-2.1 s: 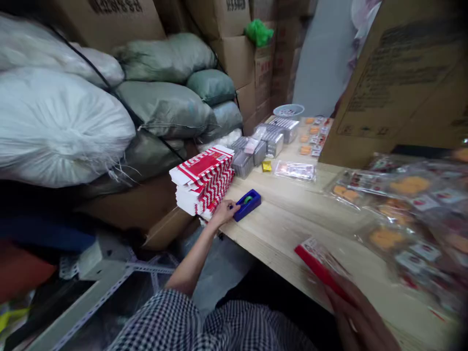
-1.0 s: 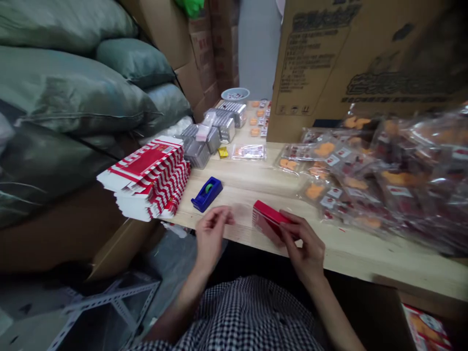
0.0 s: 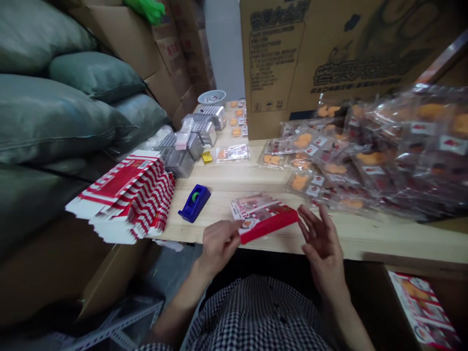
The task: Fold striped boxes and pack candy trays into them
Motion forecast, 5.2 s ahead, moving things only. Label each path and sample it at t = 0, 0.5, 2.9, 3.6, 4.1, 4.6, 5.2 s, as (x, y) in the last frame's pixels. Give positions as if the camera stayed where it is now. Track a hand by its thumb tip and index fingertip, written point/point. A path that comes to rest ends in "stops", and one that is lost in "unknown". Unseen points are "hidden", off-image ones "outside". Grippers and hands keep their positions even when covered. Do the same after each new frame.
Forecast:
red striped box with printed food pictures: (263, 216) (292, 214) hidden hidden (425, 311) stops
red striped box with white flaps: (117, 182) (117, 182) (119, 185) (253, 197) (281, 237) (274, 237) (274, 237)
left hand: (245, 233)/(245, 222) (279, 252)/(290, 246) (155, 186)/(139, 175) (224, 230)/(232, 210) (270, 228)/(265, 205) (280, 232)/(266, 203) (269, 220)/(266, 202)
right hand: (302, 239)/(317, 207) (326, 249)/(326, 245) unknown

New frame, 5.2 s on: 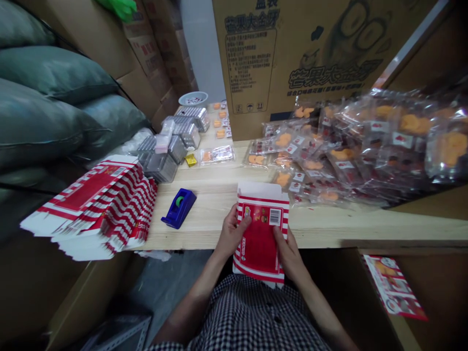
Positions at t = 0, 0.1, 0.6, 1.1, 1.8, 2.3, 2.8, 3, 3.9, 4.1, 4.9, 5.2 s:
red striped box with white flaps: (260, 235) (262, 235) (265, 234) (255, 231) (256, 244) (250, 243) (252, 248) (251, 252) stops
left hand: (253, 219)/(250, 202) (262, 225)/(256, 203) (265, 224)/(265, 216) (250, 222)/(250, 216) (241, 224)/(231, 201) (236, 227)/(234, 214) (236, 226)/(239, 223) (237, 226)/(240, 227) (240, 225)/(245, 223) (243, 226)/(247, 221) (248, 223)/(253, 222) (253, 220)/(254, 221)
right hand: (277, 225)/(273, 211) (274, 225)/(273, 209) (268, 225)/(282, 207) (273, 235)/(268, 215) (273, 235)/(266, 221) (267, 233)/(266, 212) (268, 227)/(267, 226) (265, 226)/(266, 229) (262, 224)/(265, 228) (258, 222)/(261, 226) (256, 224)/(255, 220) (260, 222)/(260, 215)

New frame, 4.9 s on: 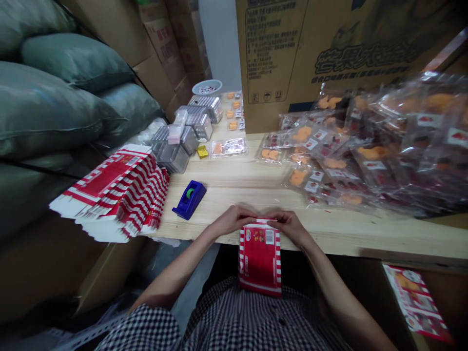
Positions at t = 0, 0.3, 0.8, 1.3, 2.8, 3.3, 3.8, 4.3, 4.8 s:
red striped box with white flaps: (260, 254) (260, 252) (260, 252) (260, 256) (260, 254) (267, 238) (269, 232) (273, 234) (259, 234)
left hand: (259, 221)/(264, 220) (263, 218)/(265, 218) (264, 216)/(260, 219) (262, 219)/(262, 222) (242, 227)/(247, 220) (255, 211)/(263, 202) (250, 214)/(260, 207) (253, 220)/(264, 213) (247, 203)/(251, 196)
right hand: (267, 222)/(265, 218) (271, 221)/(271, 213) (273, 226)/(273, 218) (274, 227)/(269, 219) (271, 226)/(268, 220) (292, 213)/(288, 209) (299, 227)/(297, 223) (286, 222)/(280, 213) (284, 214)/(277, 204)

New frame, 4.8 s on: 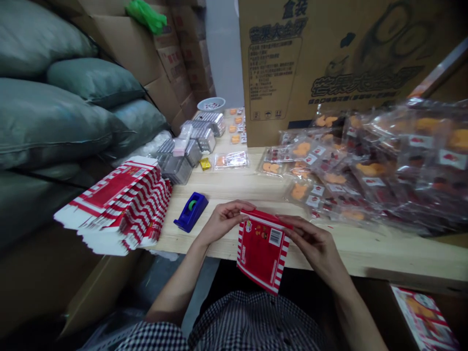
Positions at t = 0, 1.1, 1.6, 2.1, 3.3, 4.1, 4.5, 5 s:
red striped box with white flaps: (262, 251) (252, 256) (249, 261) (230, 255) (260, 229) (266, 220) (270, 220) (268, 224)
clear wrapped candy tray: (230, 160) (230, 160) (230, 160) (230, 160) (230, 160) (230, 160) (235, 164) (236, 181)
left hand: (250, 218)/(254, 211) (182, 218)/(181, 223) (175, 221)/(176, 225) (186, 231)/(188, 231) (236, 225)/(228, 210) (247, 185)/(243, 175) (246, 177)/(239, 165) (246, 195)/(233, 171)
right hand: (287, 230)/(280, 220) (274, 230)/(272, 221) (274, 234)/(272, 223) (263, 235)/(259, 225) unknown

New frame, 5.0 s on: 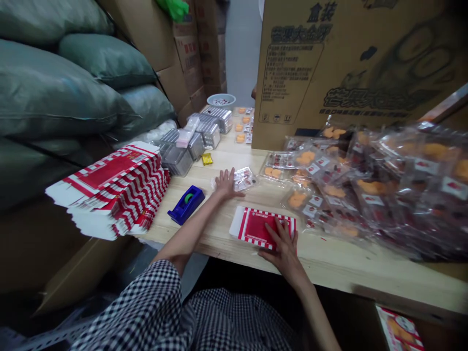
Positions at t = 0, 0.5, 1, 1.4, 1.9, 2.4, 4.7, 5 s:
red striped box with white flaps: (263, 227) (264, 225) (268, 244) (268, 244) (263, 232) (262, 229) stops
clear wrapped candy tray: (235, 179) (252, 167) (287, 194) (267, 214) (217, 212) (203, 222) (232, 223) (236, 222)
left hand: (244, 196)/(234, 170) (253, 192)/(239, 162) unknown
right hand: (262, 249)/(266, 224) (270, 227)/(272, 211) (295, 198)/(291, 194) (272, 212)/(270, 194) (266, 245)/(267, 206) (261, 244)/(258, 206) (261, 246)/(258, 215) (260, 245)/(257, 215)

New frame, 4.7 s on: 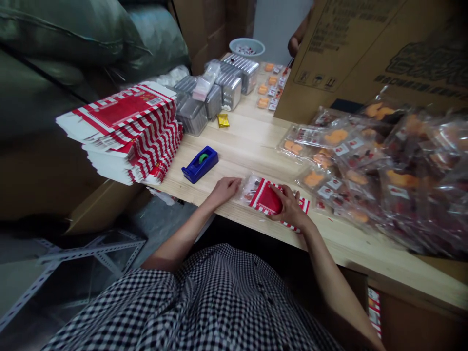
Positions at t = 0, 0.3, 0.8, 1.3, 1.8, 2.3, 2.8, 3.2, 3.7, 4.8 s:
red striped box with white flaps: (276, 201) (277, 200) (278, 201) (275, 202) (293, 189) (294, 194) (290, 191) (290, 190) (292, 187) (289, 183)
left hand: (243, 184)/(243, 190) (256, 187)/(251, 200) (264, 182)/(259, 197) (271, 183)/(269, 189) (282, 189)/(274, 164) (279, 185)/(281, 160) (272, 188)/(279, 178) (277, 186)/(278, 179) (279, 185)/(277, 180) (279, 182)/(281, 172)
right hand: (269, 215)/(271, 187) (268, 214)/(270, 186) (268, 214)/(272, 186) (264, 213)/(271, 186) (273, 198)/(315, 182) (311, 198)/(327, 183) (301, 201)/(314, 188) (299, 195)/(297, 189) (304, 195)/(309, 184) (303, 184)/(304, 183)

